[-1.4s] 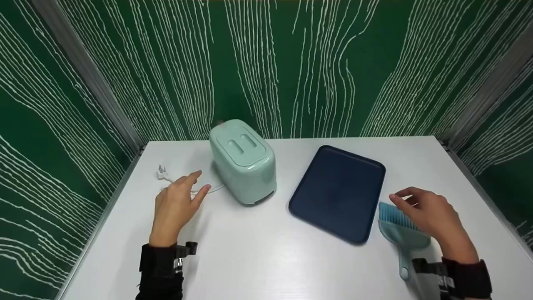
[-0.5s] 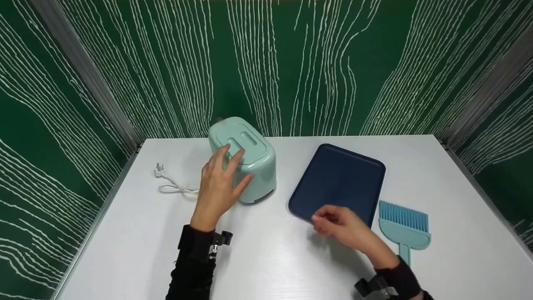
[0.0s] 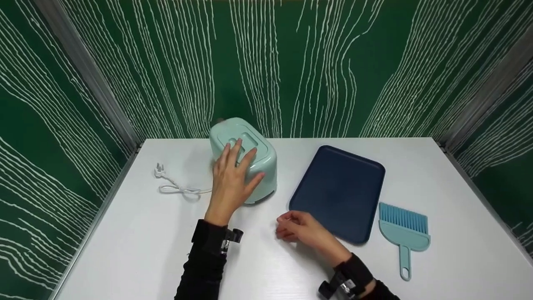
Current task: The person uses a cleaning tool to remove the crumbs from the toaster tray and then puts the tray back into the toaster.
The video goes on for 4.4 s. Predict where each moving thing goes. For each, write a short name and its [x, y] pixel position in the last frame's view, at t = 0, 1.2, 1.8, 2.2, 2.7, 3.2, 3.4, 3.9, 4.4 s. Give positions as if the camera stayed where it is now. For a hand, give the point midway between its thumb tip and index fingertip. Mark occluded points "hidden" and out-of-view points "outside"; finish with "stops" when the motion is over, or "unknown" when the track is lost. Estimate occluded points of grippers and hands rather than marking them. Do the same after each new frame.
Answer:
right hand: [288, 219] [271, 194] [273, 194] [271, 196] [270, 199] [270, 201] [272, 201] stops

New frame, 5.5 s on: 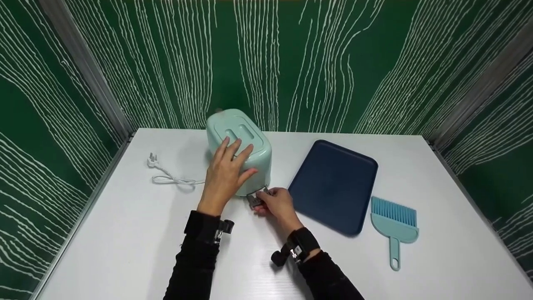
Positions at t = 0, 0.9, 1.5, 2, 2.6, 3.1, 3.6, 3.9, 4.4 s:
right hand: [271, 193] [271, 197] [271, 197] [271, 199] [273, 200] [274, 202] [275, 205] stops

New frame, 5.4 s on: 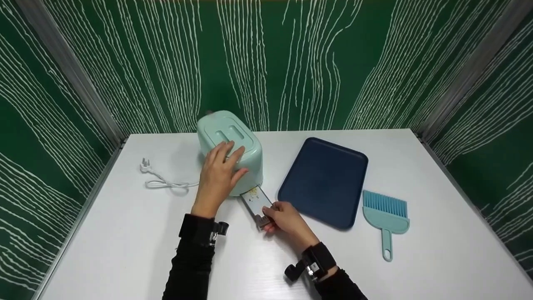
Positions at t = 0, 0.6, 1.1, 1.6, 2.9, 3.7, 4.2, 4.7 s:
metal toaster crumb tray: [258, 207] [260, 208] [262, 209] [263, 212] [268, 216] [274, 212] [282, 202] [288, 195]
left hand: [256, 158] [256, 158] [256, 157] [256, 157] [256, 158] [256, 158] [257, 157] [268, 158]
right hand: [274, 210] [277, 214] [280, 217] [282, 221] [289, 229] [294, 224] [301, 216] [308, 210]

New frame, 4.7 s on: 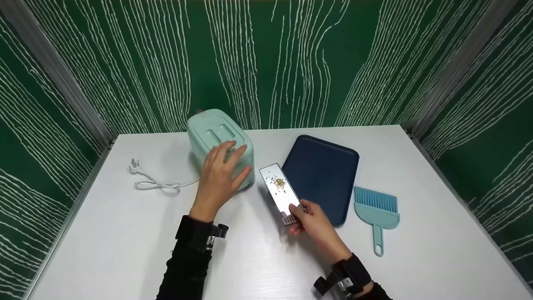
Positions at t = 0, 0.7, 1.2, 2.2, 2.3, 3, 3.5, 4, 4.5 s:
metal toaster crumb tray: [281, 193] [291, 185] [296, 181] [295, 182] [294, 182] [293, 181] [294, 181] [296, 184] [297, 185]
left hand: [259, 156] [283, 168] [297, 179] [306, 190] [307, 190] [304, 193] stops
right hand: [301, 207] [307, 200] [311, 197] [310, 201] [309, 202] [307, 197] [302, 198] [318, 193] [348, 194]

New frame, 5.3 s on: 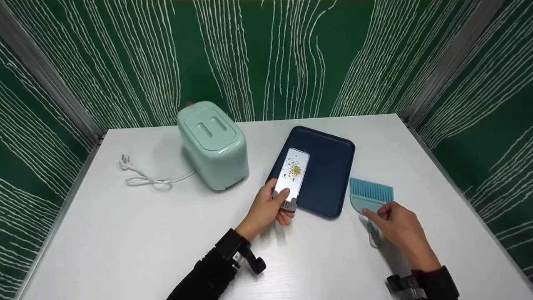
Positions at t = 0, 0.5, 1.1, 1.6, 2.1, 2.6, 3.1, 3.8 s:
light blue hand brush: [371, 202] [372, 203] [373, 200] [377, 198] [383, 191] [382, 179] [359, 166] [337, 161]
right hand: [381, 212] [384, 222] [391, 218] [392, 216] [399, 203] [395, 195] [374, 181] [353, 175]

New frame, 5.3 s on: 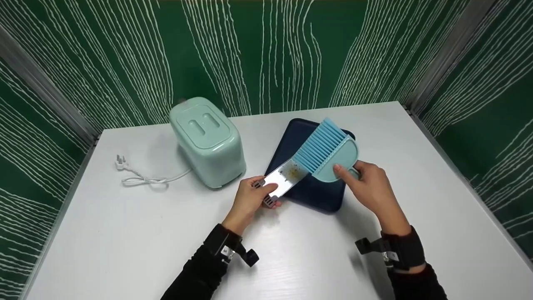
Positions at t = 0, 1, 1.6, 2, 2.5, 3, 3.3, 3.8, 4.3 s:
metal toaster crumb tray: [284, 179] [286, 181] [283, 180] [283, 180] [284, 173] [284, 170] [288, 168] [291, 166] [294, 166]
light blue hand brush: [330, 154] [329, 154] [317, 159] [313, 162] [314, 162] [318, 161] [321, 160] [327, 158] [332, 157]
right hand: [349, 168] [347, 169] [339, 175] [334, 177] [337, 178] [340, 177] [343, 177] [350, 175] [357, 174]

